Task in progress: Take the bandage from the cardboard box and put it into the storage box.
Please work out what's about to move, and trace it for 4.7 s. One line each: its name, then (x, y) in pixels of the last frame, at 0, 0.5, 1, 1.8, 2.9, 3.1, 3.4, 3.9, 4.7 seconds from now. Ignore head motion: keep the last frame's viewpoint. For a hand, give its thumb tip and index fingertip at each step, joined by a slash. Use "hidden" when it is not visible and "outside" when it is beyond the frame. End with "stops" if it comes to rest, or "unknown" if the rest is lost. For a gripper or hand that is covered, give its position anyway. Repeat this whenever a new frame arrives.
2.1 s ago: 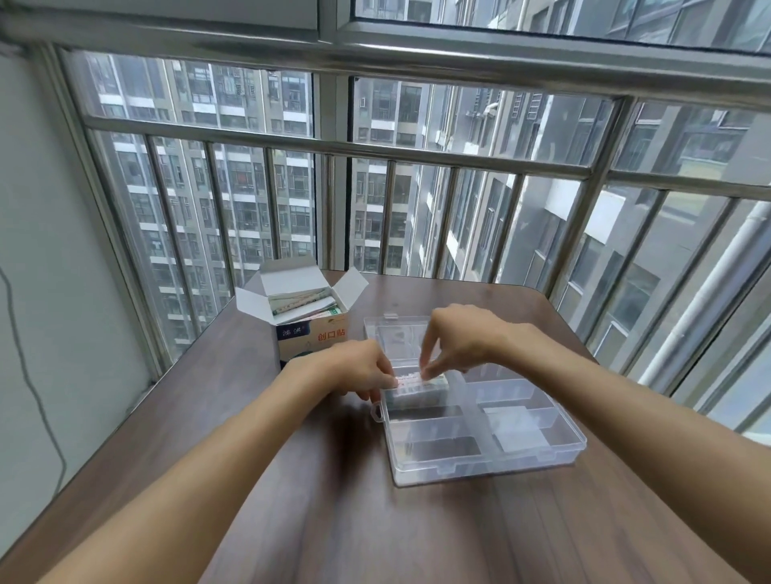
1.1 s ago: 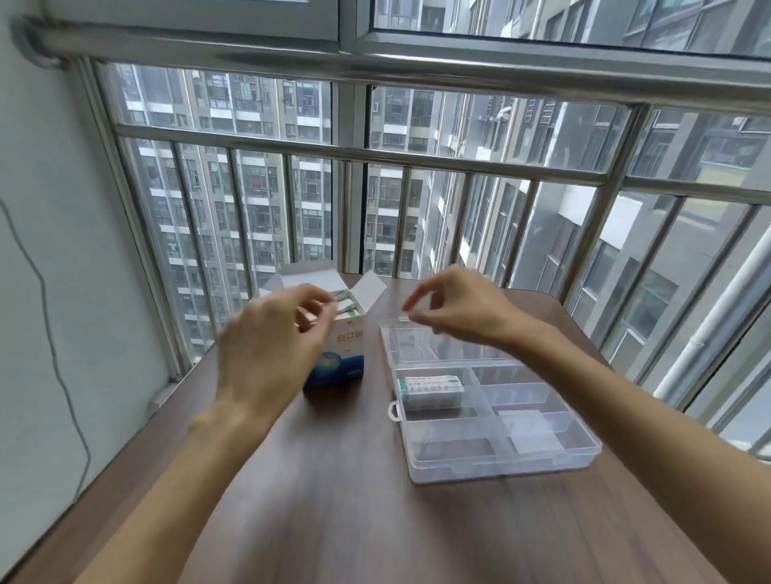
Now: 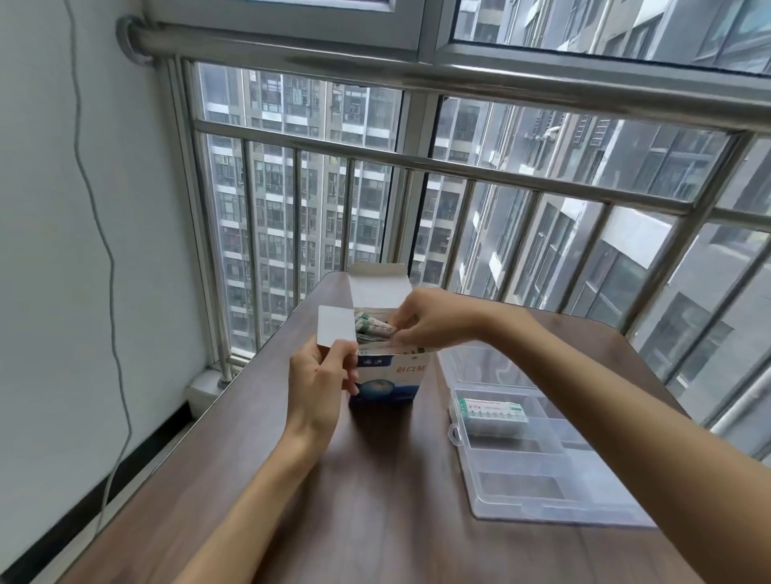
small bunch of green-and-white bandages: hidden hidden (526, 375) (533, 385) (484, 431) (485, 435) (485, 439) (501, 448) (503, 450)
bunch of green-and-white bandages: (376, 326) (445, 312) (505, 367) (437, 354) (426, 353) (430, 357) (431, 360) (436, 366) (488, 376)
left hand: (348, 342)/(356, 351) (338, 315)/(342, 330) (518, 362)/(531, 363) (441, 348)/(444, 338) (428, 345)/(427, 334) (431, 349)/(433, 339) (433, 353)/(434, 341) (440, 359)/(445, 352) (476, 375)/(493, 366)
right hand: (394, 337)/(403, 346) (445, 315)/(428, 318) (513, 371)/(498, 373) (528, 391)/(526, 373) (495, 428)/(483, 423) (490, 423)/(486, 421) (483, 419)/(481, 416) (537, 426)/(538, 439) (497, 385)/(496, 374)

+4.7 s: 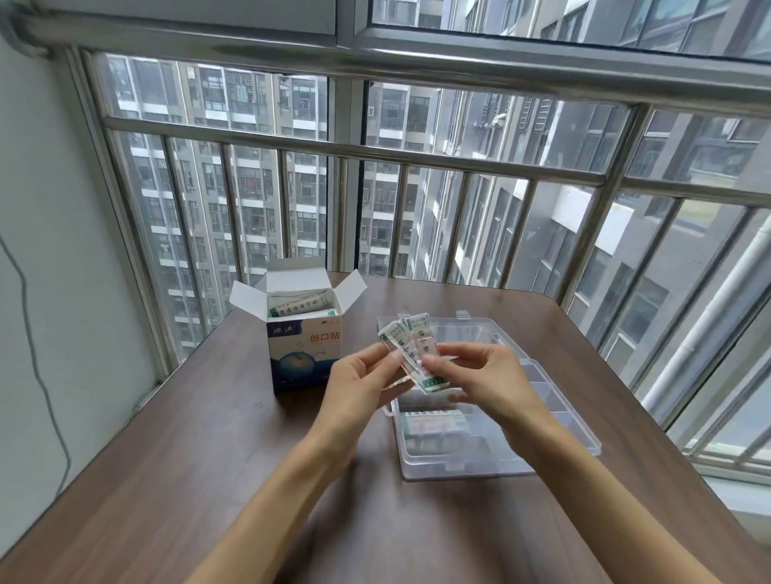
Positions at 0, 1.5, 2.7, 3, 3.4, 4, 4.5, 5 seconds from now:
bunch of green-and-white bandages: (416, 352) (429, 416) (437, 419) (438, 418) (437, 416) stops
left hand: (404, 352)/(420, 341) (407, 390)/(400, 405) (403, 401)/(398, 402) (408, 390)/(399, 392) (407, 396)/(400, 389) (269, 291)/(241, 301) (272, 334)/(250, 380) (270, 335)/(287, 313)
right hand: (422, 359)/(423, 349) (432, 407)/(428, 399) (458, 406)/(478, 407) (464, 404)/(482, 412) (452, 401)/(449, 400) (371, 330)/(377, 319) (330, 329)/(309, 320) (324, 335)/(320, 356)

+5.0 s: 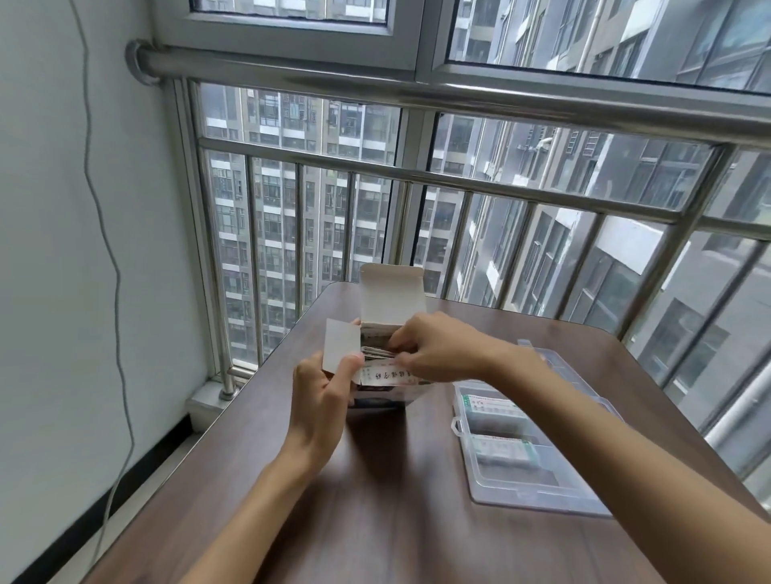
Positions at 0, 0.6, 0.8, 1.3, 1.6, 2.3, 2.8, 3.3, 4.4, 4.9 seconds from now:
bunch of green-and-white bandages: (381, 354) (366, 322) (391, 296) (474, 365) (498, 379) (503, 390) (507, 400) (496, 432) (506, 446) (506, 445)
left hand: (358, 351)/(374, 331) (338, 340)/(341, 355) (337, 325)/(339, 330) (470, 347)/(474, 361) (488, 365)/(493, 374) (499, 376)/(490, 387) (479, 382)/(466, 384) (473, 400)/(471, 400) (477, 413)/(479, 419) (488, 404)/(490, 392)
right hand: (402, 355)/(399, 375) (374, 313)/(367, 310) (395, 295)/(382, 291) (471, 369)/(471, 359) (507, 382)/(502, 367) (514, 377)/(497, 366) (521, 405)/(503, 408) (515, 426)/(490, 428) (534, 439)/(554, 439) (521, 418)/(541, 433)

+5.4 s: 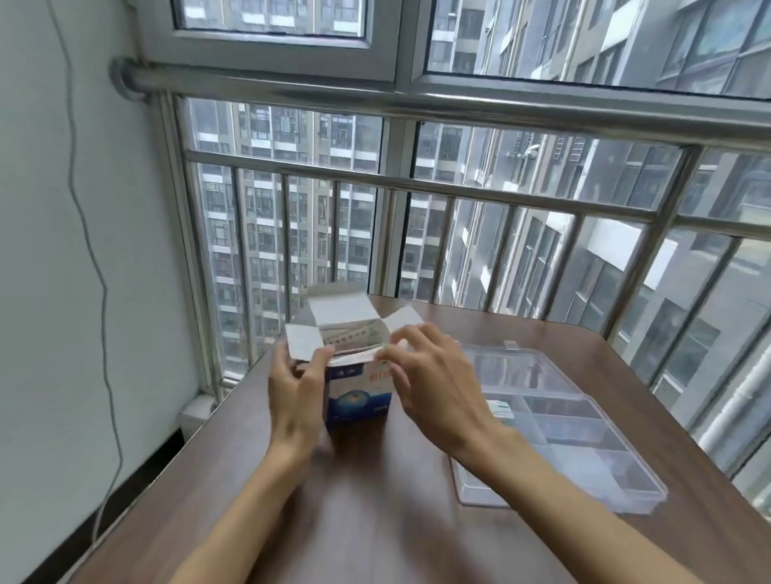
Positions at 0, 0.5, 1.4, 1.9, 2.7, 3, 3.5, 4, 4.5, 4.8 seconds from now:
bunch of green-and-white bandages: hidden (370, 381) (489, 380) (486, 393) (420, 374) (428, 384) (454, 395) (461, 406) (473, 393) (461, 398)
green-and-white wrapped bandage: hidden hidden hidden hidden hidden hidden hidden (527, 375) (524, 397) (523, 411)
left hand: (332, 340)/(323, 335) (331, 357)/(346, 345) (505, 364)/(502, 371) (487, 380)/(501, 396) (417, 356)/(435, 357) (426, 365)/(441, 378) (465, 379)/(471, 401) (456, 387)/(482, 394) (484, 383)/(485, 398) (462, 383)/(471, 403)
right hand: (389, 379)/(377, 358) (369, 385)/(369, 373) (498, 391)/(481, 377) (503, 393)/(494, 388) (499, 423)/(473, 424) (481, 426)/(476, 426) (460, 398)/(459, 404) (498, 383)/(502, 372) (496, 397)/(484, 379) (512, 400)/(472, 391)

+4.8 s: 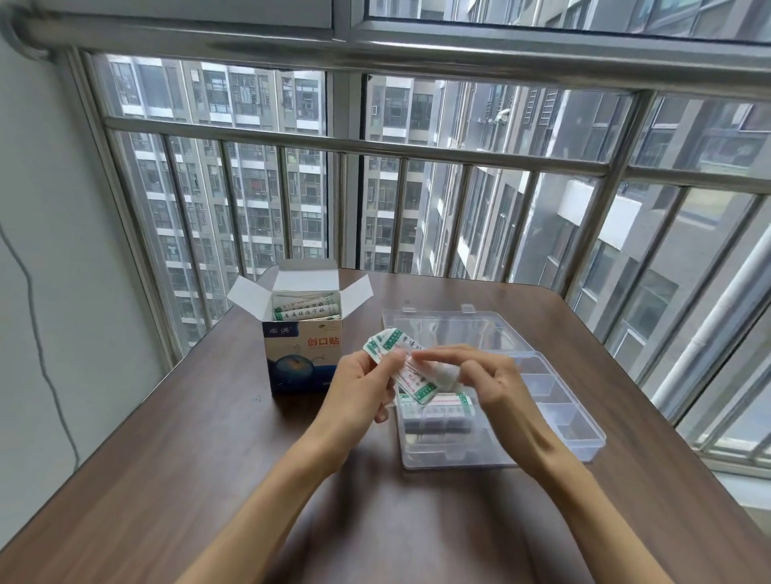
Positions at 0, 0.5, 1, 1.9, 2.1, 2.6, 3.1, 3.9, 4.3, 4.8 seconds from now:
bunch of green-and-white bandages: (401, 365) (355, 333) (362, 339) (407, 348) (430, 334) (437, 380) (424, 396) (433, 401) (445, 403) (444, 406)
green-and-white wrapped bandage: (436, 372) (451, 368) (414, 395) (429, 395) (429, 395) hidden hidden hidden hidden hidden
left hand: (404, 350)/(413, 369) (350, 316)/(370, 314) (356, 323)/(375, 320) (408, 343)/(410, 345) (391, 336)/(408, 328) (405, 371)/(408, 370) (414, 380)/(413, 377) (413, 378)/(414, 376) (411, 388)/(416, 388) (412, 387)/(416, 390)
right hand: (451, 362)/(410, 357) (460, 366)/(446, 347) (421, 391)/(418, 389) (429, 358)/(422, 358) (450, 351)/(448, 341) (458, 386)/(445, 376) (433, 389)/(437, 380) (437, 400)/(468, 399) (463, 380)/(481, 395) (467, 405)/(485, 416)

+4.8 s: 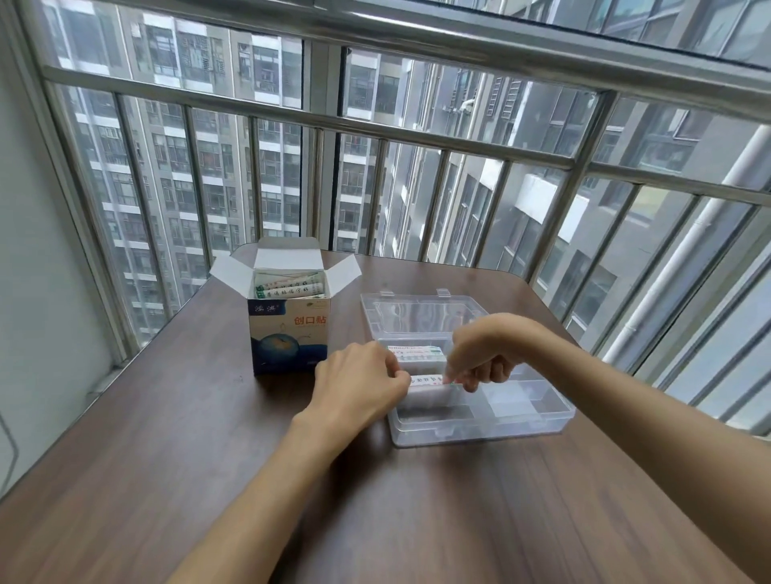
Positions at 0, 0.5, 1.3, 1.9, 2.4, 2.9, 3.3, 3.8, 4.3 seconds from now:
bunch of green-and-white bandages: hidden hidden hidden hidden (299, 308) (334, 272) (454, 321) (452, 314) (419, 334)
left hand: (397, 365)/(400, 367) (400, 369)/(402, 368) (249, 267)/(188, 253) (258, 305)/(274, 285) (260, 301)/(278, 303) (229, 277)/(238, 285) (412, 351)/(374, 351) (426, 407)/(393, 387) (421, 323)/(429, 333)
right hand: (448, 381)/(466, 390) (432, 377)/(427, 377) (312, 302)/(303, 261) (317, 304)/(327, 311) (311, 301)/(316, 308) (344, 287)/(327, 280) (454, 335)/(444, 326) (453, 323)/(450, 308) (434, 340)/(421, 346)

